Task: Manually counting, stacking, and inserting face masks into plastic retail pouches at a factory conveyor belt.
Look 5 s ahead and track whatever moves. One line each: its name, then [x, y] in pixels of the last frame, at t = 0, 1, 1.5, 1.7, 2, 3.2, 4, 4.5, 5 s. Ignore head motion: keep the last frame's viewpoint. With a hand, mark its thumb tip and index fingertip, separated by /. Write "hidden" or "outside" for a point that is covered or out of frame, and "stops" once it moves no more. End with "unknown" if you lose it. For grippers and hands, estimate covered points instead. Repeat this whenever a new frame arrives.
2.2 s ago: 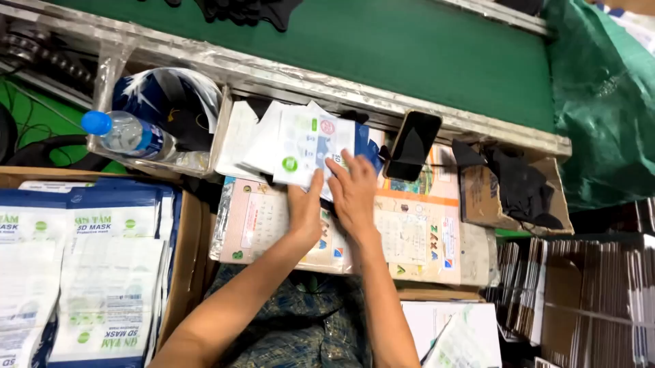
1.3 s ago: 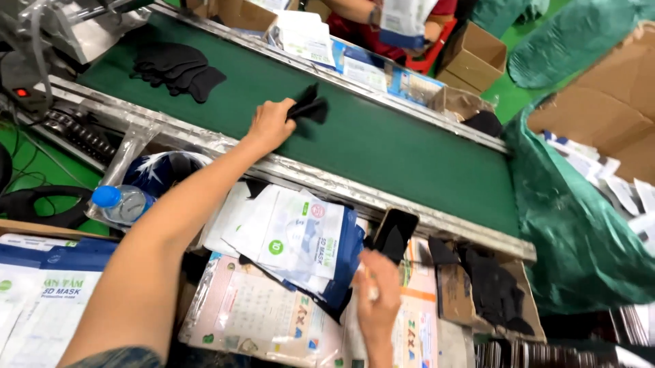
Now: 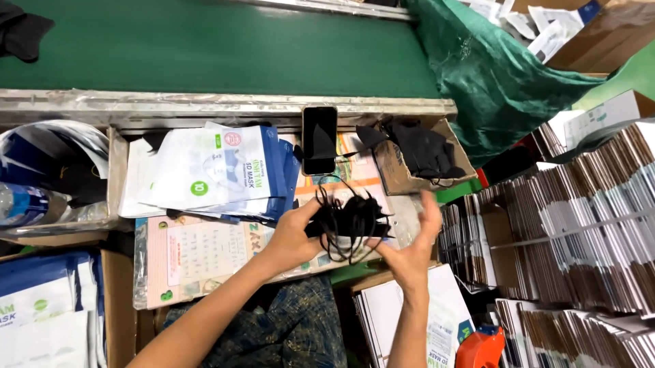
stack of black masks: [348, 220] [359, 212] [364, 217] [358, 217] [322, 196] hidden hidden hidden hidden
stack of black masks: [23, 31] [23, 31] [23, 31] [23, 31] [23, 31] [23, 31] [137, 49] [257, 104] [367, 184]
white and blue mask pouch: [227, 169] [226, 173] [212, 165] [209, 168] [264, 182] [344, 259] [338, 200] [351, 197] [351, 197]
left hand: [334, 235]/[335, 203] [280, 159]/[262, 152] [261, 167]/[251, 161] [252, 166]/[246, 167] [284, 196]/[288, 195] [353, 246]/[354, 233] [158, 59]/[84, 8] [247, 100]/[256, 115] [280, 216]/[294, 204]
right hand: [372, 230]/[438, 194] [348, 220]/[358, 210] [350, 226]/[358, 215] [342, 226]/[350, 212] [312, 203]/[315, 190] [374, 253]/[387, 221] [341, 173]/[348, 151] [331, 161]/[351, 122] [380, 194]/[380, 190]

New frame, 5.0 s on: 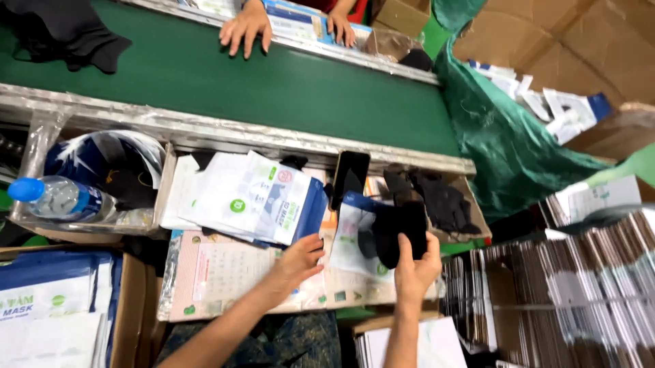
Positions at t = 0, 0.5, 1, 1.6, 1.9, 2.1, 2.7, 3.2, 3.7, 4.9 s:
stack of black masks: [399, 231] [349, 277] [341, 314] [392, 272] [362, 245] [368, 250] [403, 312] hidden hidden hidden
white and blue mask pouch: [266, 199] [266, 199] [266, 199] [268, 205] [286, 215] [299, 221] [340, 303] [415, 295] [331, 250] [371, 254]
left hand: [306, 248]/[316, 237] [323, 288]/[326, 256] [319, 306]/[350, 275] [311, 210]/[305, 205] [313, 222]/[316, 219] [313, 223]/[316, 218] [353, 310]/[371, 249] unknown
right hand: [407, 241]/[407, 237] [344, 289]/[377, 250] [340, 280]/[343, 248] [360, 277]/[366, 267] [327, 245]/[332, 232] [330, 245]/[338, 234] [357, 321]/[351, 300] [396, 305]/[416, 288] [408, 308]/[415, 305] [455, 211]/[462, 197]

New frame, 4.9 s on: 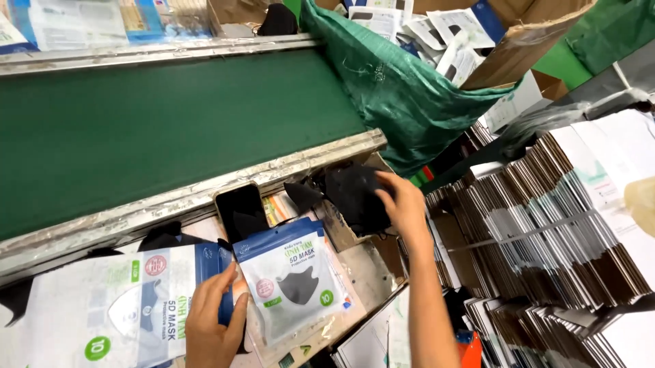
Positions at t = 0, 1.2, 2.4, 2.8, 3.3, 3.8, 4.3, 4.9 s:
stack of black masks: hidden hidden outside [228, 283] [229, 366] outside outside [287, 299]
white and blue mask pouch: [128, 305] [128, 305] [128, 305] [128, 305] [128, 305] [128, 305] [128, 305] [164, 302]
black mask: [356, 194] [335, 129] hidden hidden hidden hidden hidden hidden
black mask: hidden [411, 163] [369, 185] hidden hidden hidden hidden hidden
left hand: [245, 295]/[231, 266] [322, 130]/[331, 119] outside [199, 304]/[193, 266] outside outside outside [226, 283]/[221, 285]
right hand: [377, 191]/[379, 173] [428, 153]/[428, 147] [366, 178]/[385, 152] [227, 269]/[221, 231] outside/[267, 326] outside [270, 352]/[271, 320] [279, 322]/[279, 294]

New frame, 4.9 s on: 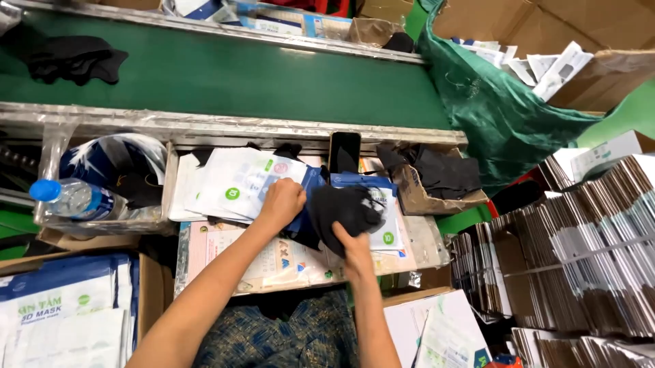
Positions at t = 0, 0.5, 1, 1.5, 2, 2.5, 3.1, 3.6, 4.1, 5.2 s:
stack of black masks: [344, 215] [323, 207] [356, 214] hidden hidden hidden hidden hidden hidden hidden
white and blue mask pouch: [261, 186] [279, 189] [333, 247] [345, 261] [343, 212] [339, 202] [360, 207] outside hidden hidden
left hand: [302, 192]/[298, 195] [322, 206]/[315, 162] [342, 235]/[341, 217] [355, 248]/[355, 230] [334, 181]/[339, 193] [309, 189]/[305, 175] [336, 239]/[328, 207] [317, 239]/[318, 218] [358, 232]/[362, 215] [430, 122]/[429, 117]
right hand: [334, 225]/[338, 212] [333, 217]/[337, 196] [355, 242]/[358, 240] [367, 253]/[364, 242] [358, 234]/[386, 195] [347, 217]/[367, 192] [364, 227]/[384, 209] outside unknown

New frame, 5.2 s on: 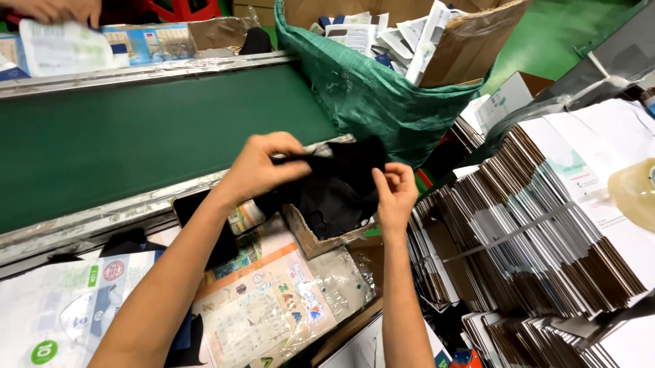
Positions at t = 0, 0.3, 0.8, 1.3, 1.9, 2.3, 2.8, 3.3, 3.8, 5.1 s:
small bunch of black masks: [338, 164] [318, 197] [297, 209] [217, 222] [228, 234] [222, 280] [211, 282] [211, 311] [269, 235] [260, 266]
black mask: hidden hidden hidden hidden hidden hidden [354, 196] [367, 175] hidden hidden
stack of black masks: hidden hidden hidden hidden hidden hidden hidden hidden outside [51, 212]
left hand: [300, 163]/[299, 155] [314, 200]/[319, 188] [296, 210]/[291, 178] [224, 207]/[202, 180] [252, 229]/[251, 216] [244, 273]/[244, 260] [226, 278]/[222, 252] [246, 300]/[248, 281] [293, 234]/[294, 221] [19, 231]/[39, 203]
right hand: [376, 170]/[385, 169] [340, 177]/[336, 163] [323, 193]/[331, 178] [330, 198]/[342, 181] [356, 183]/[353, 170] [345, 202]/[351, 191] [358, 210]/[367, 194] [386, 181]/[393, 180] [335, 224]/[334, 194] [270, 279]/[288, 262]

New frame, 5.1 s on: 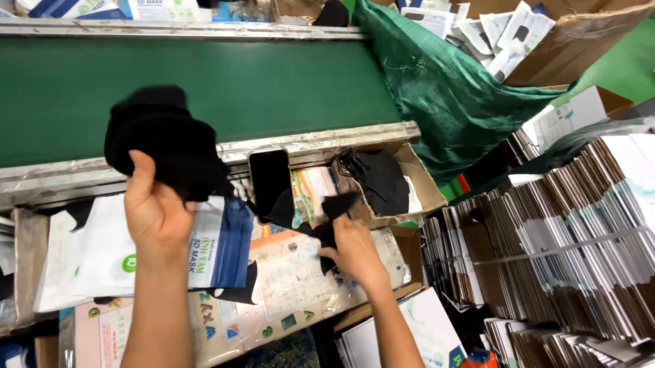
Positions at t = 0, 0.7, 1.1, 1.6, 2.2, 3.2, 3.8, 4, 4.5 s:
small bunch of black masks: [333, 227] [344, 237] [344, 237] [344, 237] [344, 237] [344, 237] hidden hidden hidden
stack of black masks: [166, 143] [261, 218] [271, 233] [288, 250] [308, 255] [298, 256] [344, 263] [322, 297] [303, 271]
black mask: [381, 182] [381, 181] [432, 154] [437, 157] hidden hidden hidden hidden hidden
black mask: hidden hidden [384, 188] [384, 188] [377, 184] [395, 164] hidden hidden hidden
left hand: [136, 155]/[150, 134] [247, 223]/[243, 207] [258, 234]/[257, 222] [284, 254]/[285, 239] [296, 259]/[294, 246] [287, 260]/[288, 248] [338, 286]/[330, 268] [314, 281]/[305, 248] [302, 311]/[304, 270]
right hand: [319, 245]/[337, 232] [381, 185]/[401, 170] [433, 164]/[436, 165] [431, 166]/[440, 163] [375, 202]/[402, 178] [395, 169]/[405, 161] [367, 234]/[365, 217] [338, 297]/[344, 257] [326, 269]/[337, 253]

